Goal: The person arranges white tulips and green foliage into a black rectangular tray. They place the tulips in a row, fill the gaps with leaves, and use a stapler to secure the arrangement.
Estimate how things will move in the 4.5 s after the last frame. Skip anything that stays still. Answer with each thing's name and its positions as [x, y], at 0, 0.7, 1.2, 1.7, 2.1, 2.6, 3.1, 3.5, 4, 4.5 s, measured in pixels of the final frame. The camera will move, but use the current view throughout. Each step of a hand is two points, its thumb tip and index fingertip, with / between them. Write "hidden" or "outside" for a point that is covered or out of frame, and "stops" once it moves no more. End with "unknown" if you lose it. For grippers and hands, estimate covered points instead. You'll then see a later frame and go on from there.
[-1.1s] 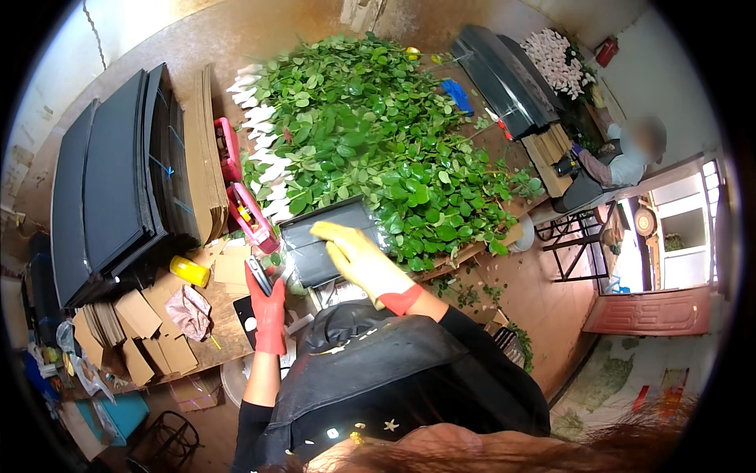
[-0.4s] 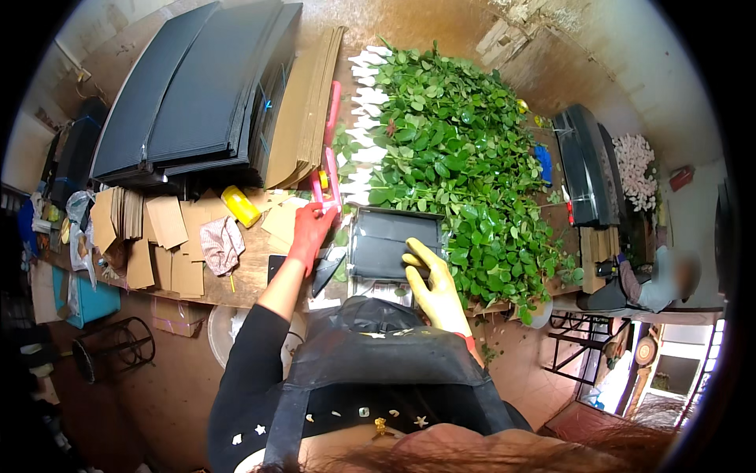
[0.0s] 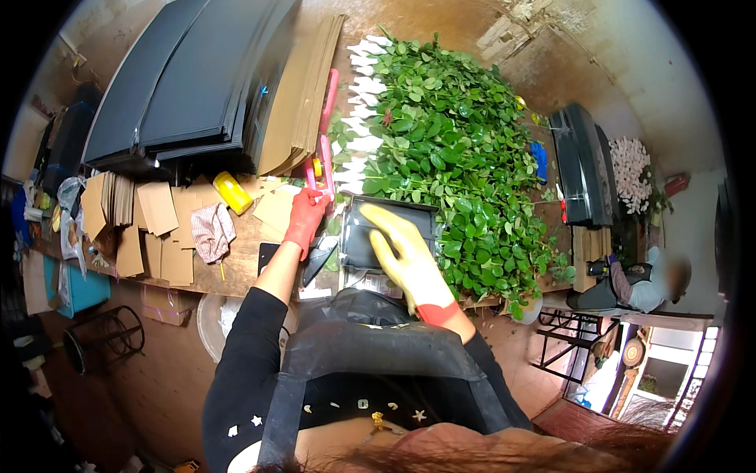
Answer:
left hand: [329, 198]/[319, 196] [328, 190]/[320, 177] [335, 187]/[331, 189] [331, 210]/[336, 214] [315, 226]/[324, 229] [327, 205]/[330, 206] [425, 205]/[434, 192] [421, 216]/[430, 191] [410, 202]/[419, 182] [322, 197]/[314, 196]
right hand: [375, 234]/[368, 209] [333, 174]/[332, 167] [338, 173]/[334, 165] [350, 200]/[337, 226] [343, 240]/[336, 249] [350, 272]/[348, 276] [447, 257]/[431, 261] [417, 278]/[403, 284] [417, 288]/[415, 295] [404, 299]/[406, 296]

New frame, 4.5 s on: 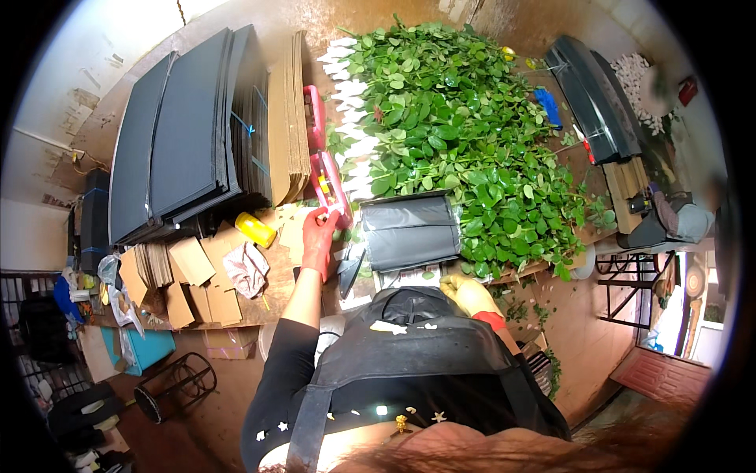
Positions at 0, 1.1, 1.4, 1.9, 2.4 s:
black rectangular tray: [409, 231] [409, 231] [409, 231] [409, 231] [438, 222]
left hand: [335, 211]/[329, 212] [401, 220]/[382, 228] [392, 241]/[364, 251] [337, 283]/[337, 283] [372, 217]/[391, 209]
right hand: [442, 287]/[445, 283] [446, 287]/[447, 281] [456, 286]/[457, 282] [355, 275]/[359, 261] [406, 283]/[421, 266]

